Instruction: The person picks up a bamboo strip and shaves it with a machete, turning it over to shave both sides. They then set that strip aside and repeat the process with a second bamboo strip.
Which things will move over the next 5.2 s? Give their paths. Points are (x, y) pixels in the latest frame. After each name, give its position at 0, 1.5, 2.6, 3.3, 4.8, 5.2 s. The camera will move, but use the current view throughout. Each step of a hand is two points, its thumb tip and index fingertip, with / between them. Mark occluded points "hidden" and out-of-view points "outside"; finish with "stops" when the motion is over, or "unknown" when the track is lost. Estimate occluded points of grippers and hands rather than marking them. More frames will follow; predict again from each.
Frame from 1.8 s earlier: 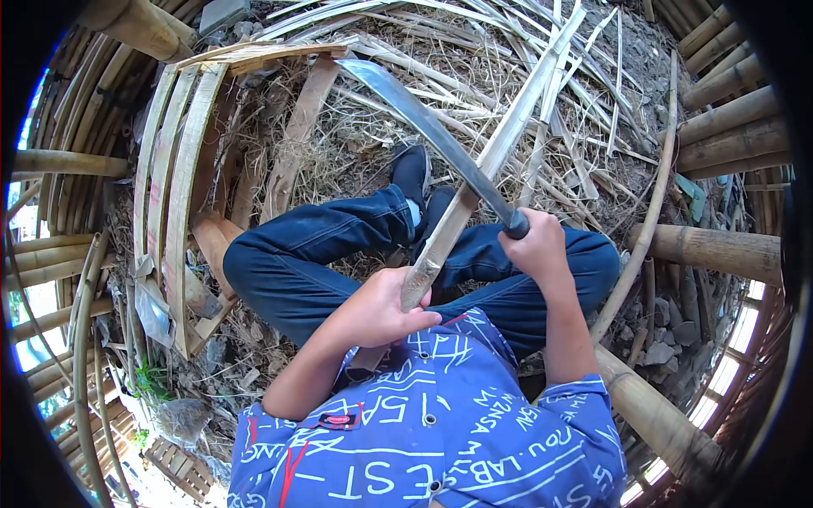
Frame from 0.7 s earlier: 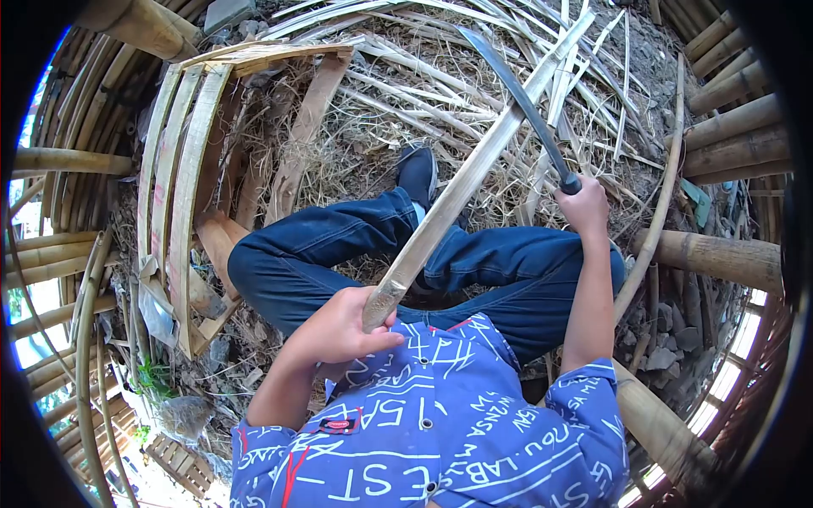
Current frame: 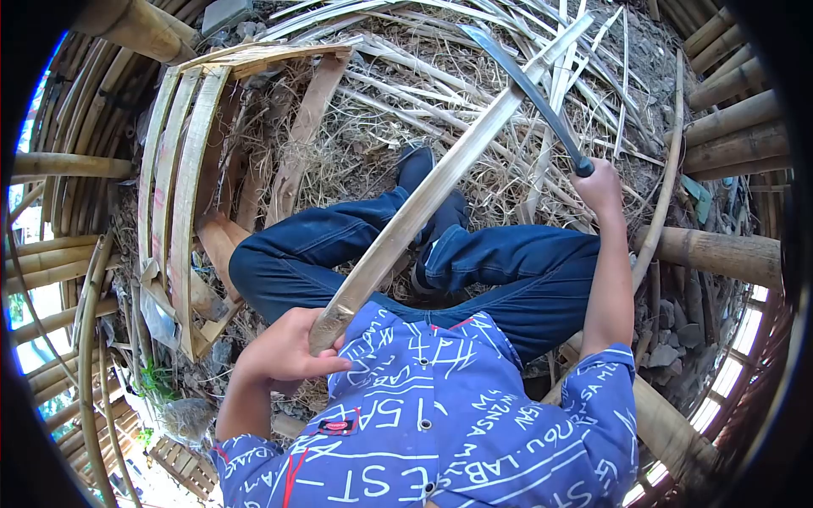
long flat bamboo strip: (438, 184) (451, 186) (451, 189) (454, 191) (480, 126) (483, 135)
machete with dark handle: (536, 97) (546, 93) (596, 104) (594, 84) (368, 179) (380, 189)
left hand: (350, 366)/(336, 346) (355, 365)/(339, 347) (367, 350)/(351, 338) (361, 375)/(341, 360) (451, 285)/(443, 270) (449, 285)/(441, 264)
right hand: (574, 170)/(580, 169) (588, 163)/(594, 164) (595, 173)/(600, 181) (605, 155)/(609, 159) (467, 268)/(482, 256) (477, 266)/(490, 255)

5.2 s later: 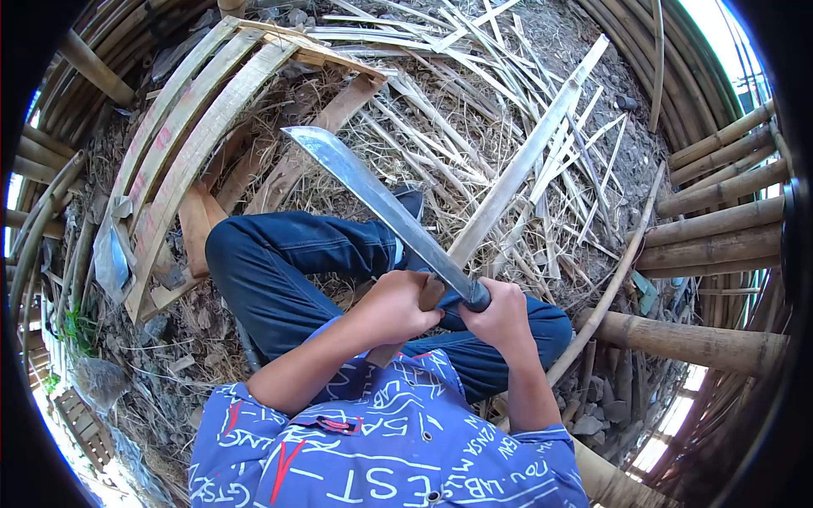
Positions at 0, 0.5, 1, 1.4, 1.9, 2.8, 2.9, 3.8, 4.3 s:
long flat bamboo strip: (499, 197) (487, 198) (478, 209) (456, 214) (487, 196) (466, 226) (464, 226) (450, 209) (465, 221)
machete with dark handle: (394, 213) (452, 181) (493, 183) (584, 187) (452, 182) (521, 177) (521, 175) (469, 180) (537, 156)
left hand: (438, 311)/(431, 294) (432, 318)/(421, 304) (420, 318)/(412, 307) (376, 346)/(367, 331) (409, 332)/(401, 322) (338, 363)/(342, 341) (334, 365)/(337, 343) (353, 349)/(342, 334) (334, 372)/(323, 359)
right hand: (461, 302)/(473, 296) (494, 277)/(503, 275) (522, 259)/(529, 261) (573, 260)/(575, 269) (489, 281)/(497, 279) (546, 253)/(552, 252) (548, 251)/(553, 249) (508, 278)/(517, 274) (551, 248)/(559, 243)

